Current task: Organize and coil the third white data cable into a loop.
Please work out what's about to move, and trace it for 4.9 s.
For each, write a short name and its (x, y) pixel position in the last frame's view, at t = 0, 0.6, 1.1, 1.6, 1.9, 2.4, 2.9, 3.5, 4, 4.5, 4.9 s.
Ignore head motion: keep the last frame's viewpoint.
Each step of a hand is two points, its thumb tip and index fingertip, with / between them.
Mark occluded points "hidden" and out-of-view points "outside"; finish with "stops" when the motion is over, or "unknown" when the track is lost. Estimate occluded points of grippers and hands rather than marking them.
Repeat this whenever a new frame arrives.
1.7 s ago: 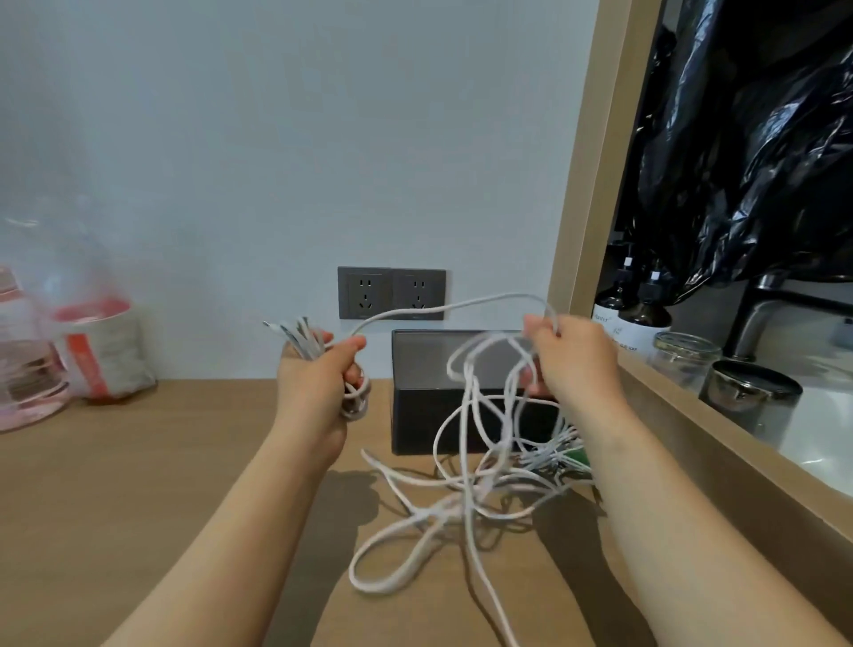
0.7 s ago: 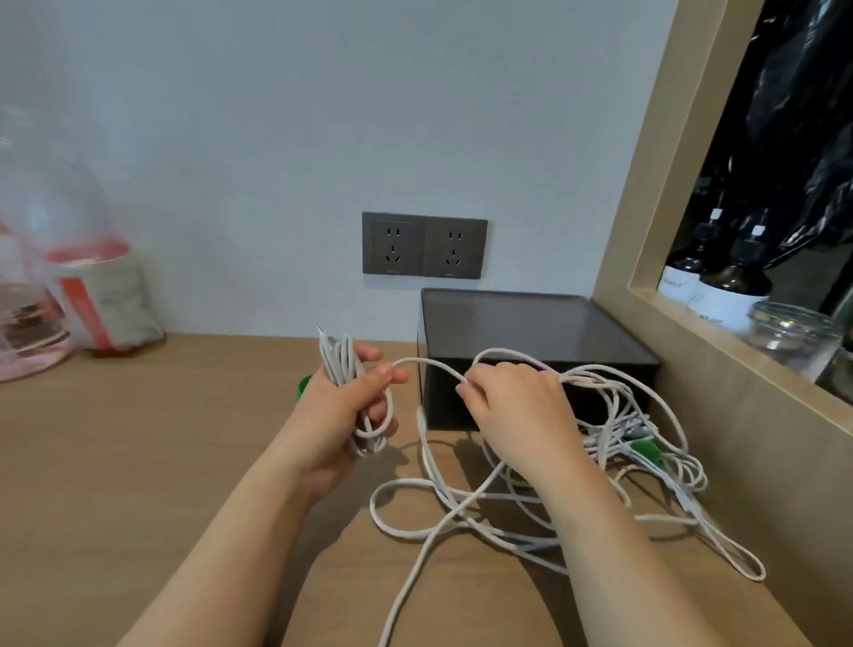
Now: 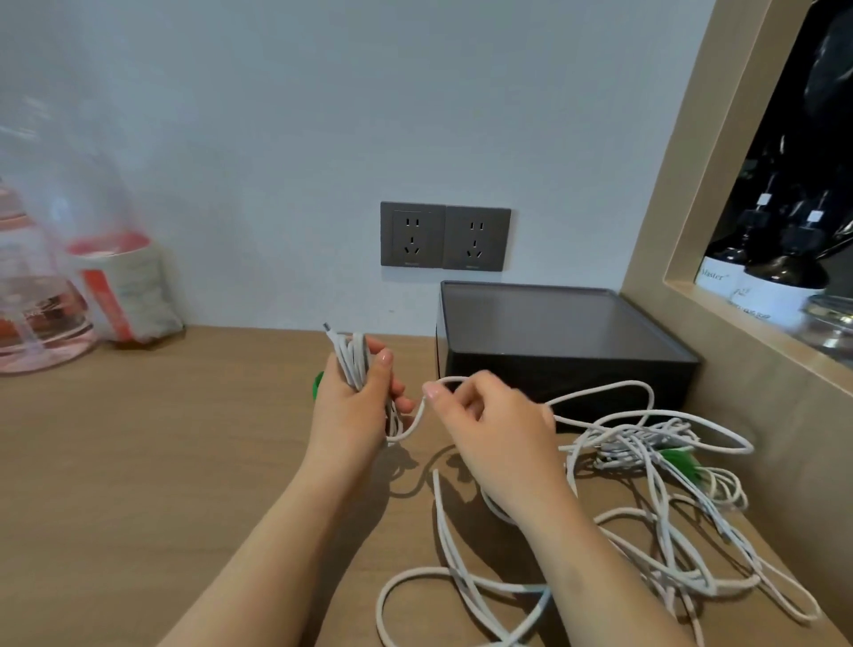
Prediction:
long white data cable: (389, 414) (405, 422) (389, 419) (398, 421) (396, 388) (390, 402) (410, 431) (410, 407) (385, 382) (397, 386) (395, 399)
left hand: (385, 346)/(390, 350) (383, 333)/(434, 380) (386, 338)/(404, 370) (425, 374)/(429, 381) (425, 374)/(425, 381) (407, 362)/(414, 369) (443, 416)/(444, 405) (430, 410)/(432, 415) (412, 376)/(407, 397) (420, 359)/(416, 377) (437, 355)/(412, 369)
right hand: (422, 380)/(442, 416) (460, 402)/(466, 380) (508, 375)/(497, 368) (515, 379)/(501, 369) (471, 373)/(459, 402) (458, 423)/(455, 417) (457, 404)/(458, 399) (520, 360)/(498, 371) (510, 376)/(499, 372) (454, 374)/(440, 372) (419, 402)/(407, 406)

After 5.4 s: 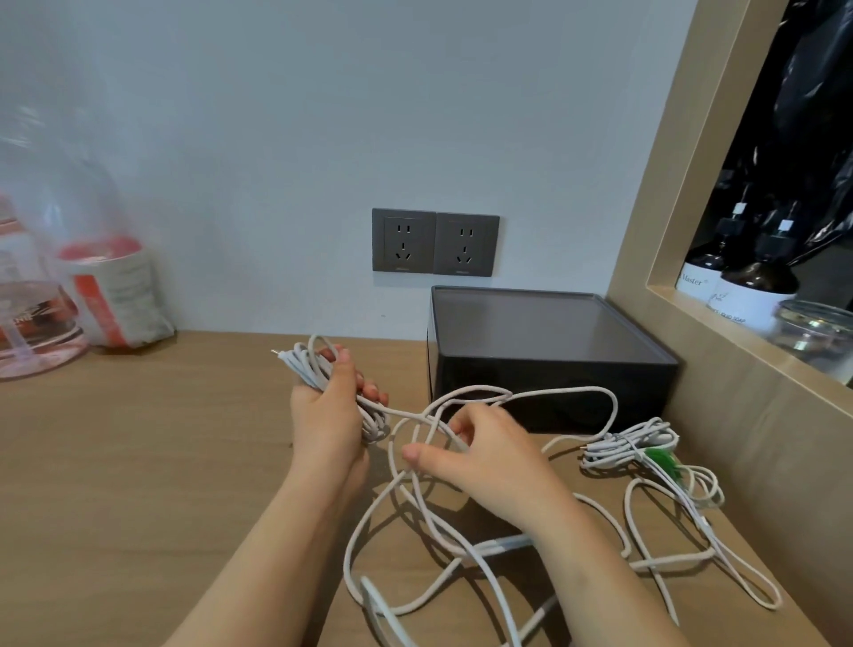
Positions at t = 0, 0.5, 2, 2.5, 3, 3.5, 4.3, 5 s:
long white data cable: (368, 411) (371, 380) (392, 340) (376, 336) (424, 344) (414, 349) (422, 383) (435, 349)
left hand: (343, 346)/(350, 359) (352, 324)/(341, 348) (406, 306)/(396, 290) (383, 293)/(372, 273) (446, 304)/(439, 279) (431, 308)/(426, 293) (442, 341)/(438, 336) (456, 305)/(447, 289)
right hand: (395, 445)/(437, 436) (477, 389)/(471, 402) (552, 320)/(526, 341) (558, 353)/(567, 405) (506, 362)/(500, 341) (530, 365)/(513, 355) (598, 359)/(562, 352) (500, 381)/(485, 370)

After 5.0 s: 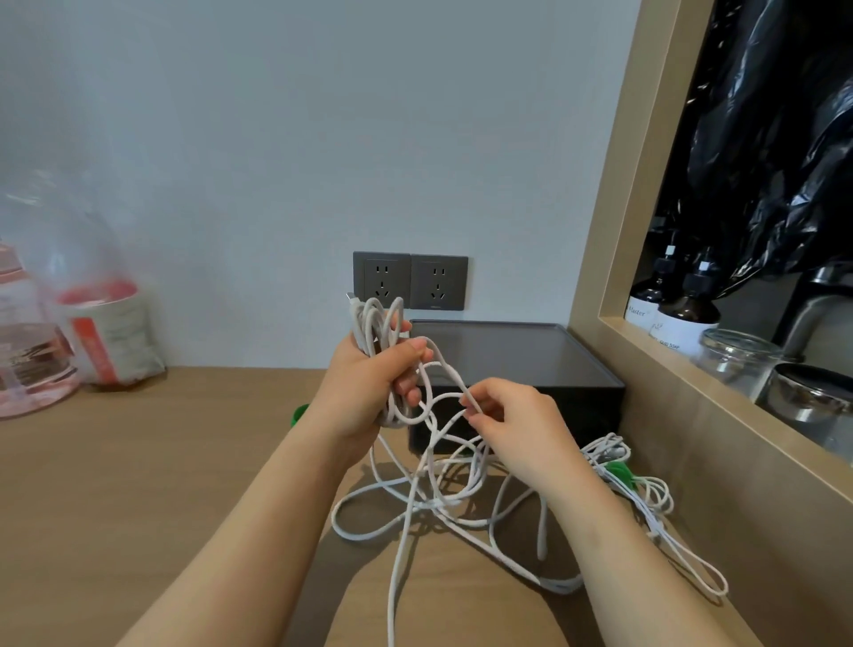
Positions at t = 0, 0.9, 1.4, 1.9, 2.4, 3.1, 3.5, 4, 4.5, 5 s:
long white data cable: (407, 380) (413, 395) (415, 386) (355, 331) (389, 398) (344, 431) (353, 431) (355, 430) (359, 434) (345, 438)
left hand: (423, 342)/(414, 329) (453, 348)/(428, 385) (434, 346)/(424, 337) (362, 278)/(345, 275) (405, 355)/(399, 355) (363, 397)/(363, 399) (377, 378)/(384, 405) (370, 374)/(380, 393) (373, 388)/(384, 405) (341, 380)/(354, 390)
right hand: (465, 406)/(452, 398) (452, 391)/(459, 399) (450, 373)/(449, 378) (516, 400)/(522, 412) (510, 396)/(502, 364) (444, 393)/(455, 362) (396, 418)/(385, 422) (357, 446)/(367, 436) (359, 456)/(372, 456) (378, 431)/(385, 431)

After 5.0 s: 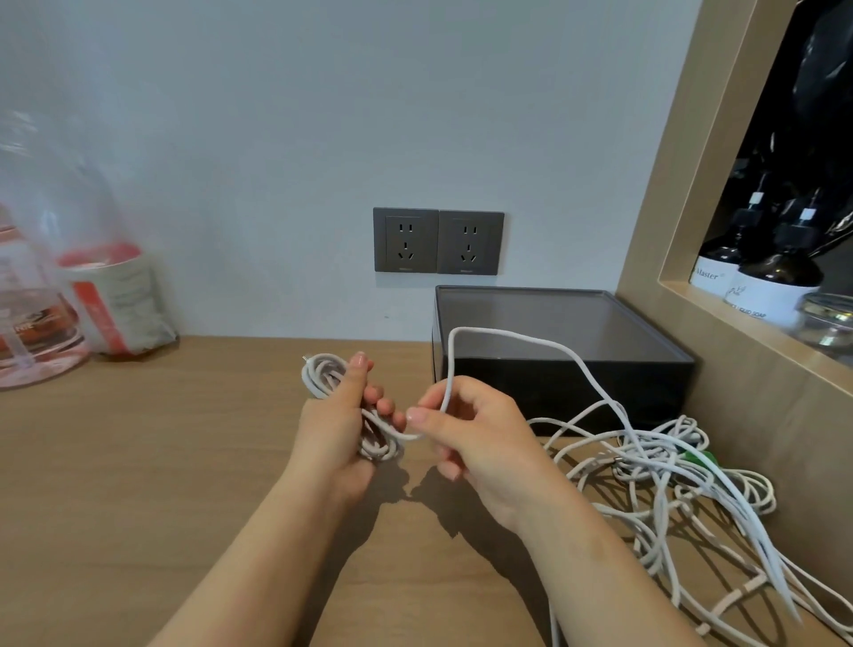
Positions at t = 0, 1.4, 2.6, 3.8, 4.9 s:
long white data cable: (367, 418) (403, 411) (331, 390) (368, 406) (355, 413)
left hand: (361, 352)/(376, 364) (424, 394)/(425, 426) (345, 342)/(348, 379) (381, 369)/(383, 360) (355, 356)/(357, 367)
right hand: (405, 412)/(413, 412) (522, 354)/(509, 355) (508, 371)/(502, 372) (395, 419)/(377, 420) (422, 413)/(425, 415)

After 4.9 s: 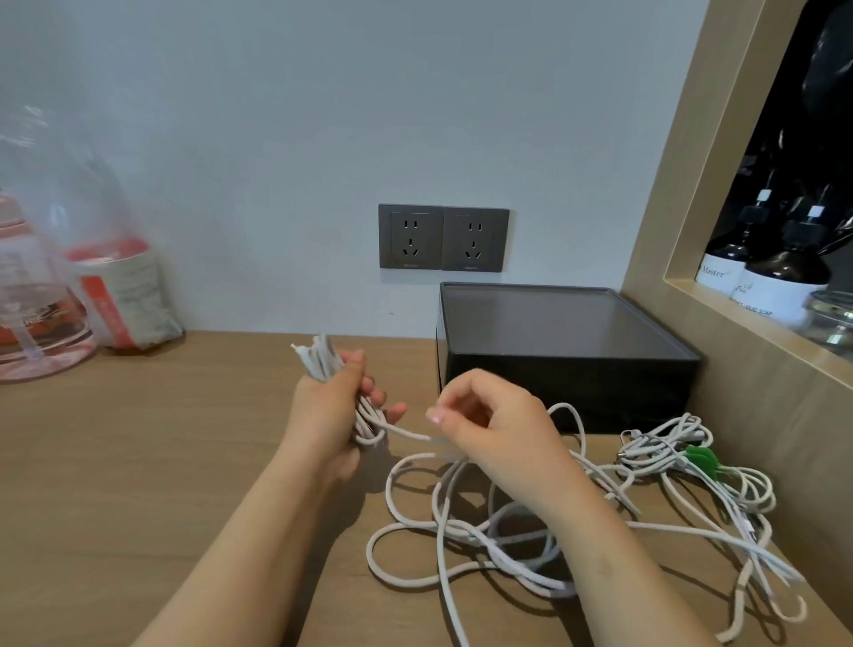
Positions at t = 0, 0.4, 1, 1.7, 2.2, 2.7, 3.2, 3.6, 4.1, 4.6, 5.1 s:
long white data cable: (360, 407) (356, 407) (439, 422) (408, 390) (441, 352) (434, 373) (384, 381) (375, 375) (398, 380) (366, 365) (376, 372)
left hand: (360, 351)/(362, 361) (347, 342)/(345, 367) (477, 463)/(455, 415) (411, 375)/(404, 377) (433, 349)/(429, 361) (440, 379)/(442, 385) (391, 374)/(388, 373) (377, 366)/(374, 362) (413, 373)/(408, 370) (389, 353)/(386, 354) (387, 352)/(381, 351)
right hand: (427, 407)/(430, 409) (452, 414)/(453, 414) (467, 416)/(477, 411) (463, 409)/(455, 372) (563, 329)/(558, 327) (489, 367)/(471, 354) (592, 325)/(577, 309) (593, 331)/(576, 337) (553, 315)/(541, 293) (541, 358)/(517, 343) (501, 354)/(479, 328)

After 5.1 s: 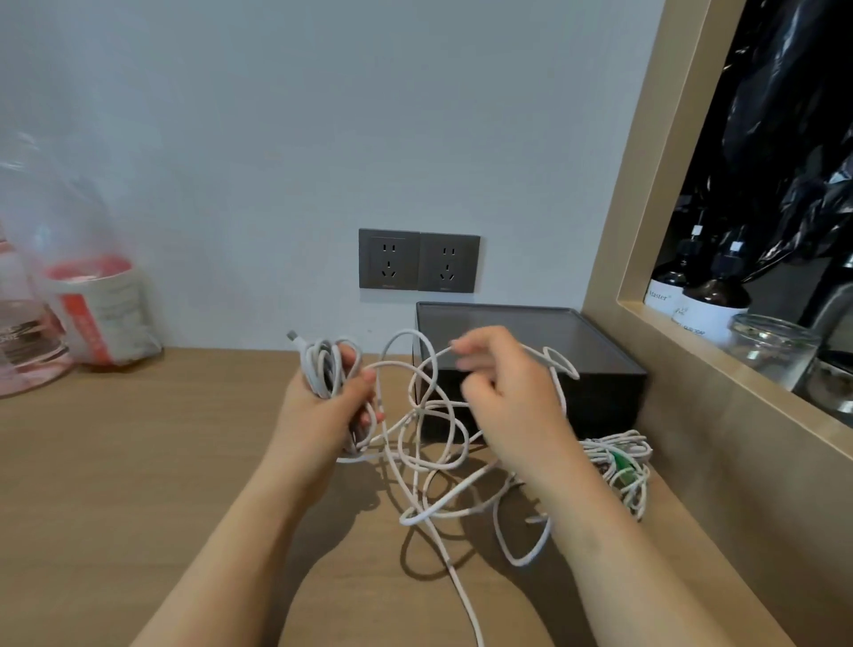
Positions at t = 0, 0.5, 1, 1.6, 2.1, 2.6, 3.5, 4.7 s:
long white data cable: (357, 387) (355, 384) (356, 390) (349, 391) (353, 392) (365, 346) (356, 382) (304, 377)
left hand: (367, 368)/(362, 368) (375, 372)/(370, 370) (378, 386)/(373, 381) (370, 380)/(368, 378) (376, 386)/(369, 385) (383, 344)/(376, 348) (372, 383)/(368, 381) (339, 364)/(339, 354)
right hand: (470, 370)/(450, 346) (476, 398)/(506, 406) (516, 336)/(497, 357) (506, 359)/(517, 307) (466, 544)/(449, 518) (509, 291)/(517, 290) (488, 364)/(481, 372) (539, 367)/(541, 367)

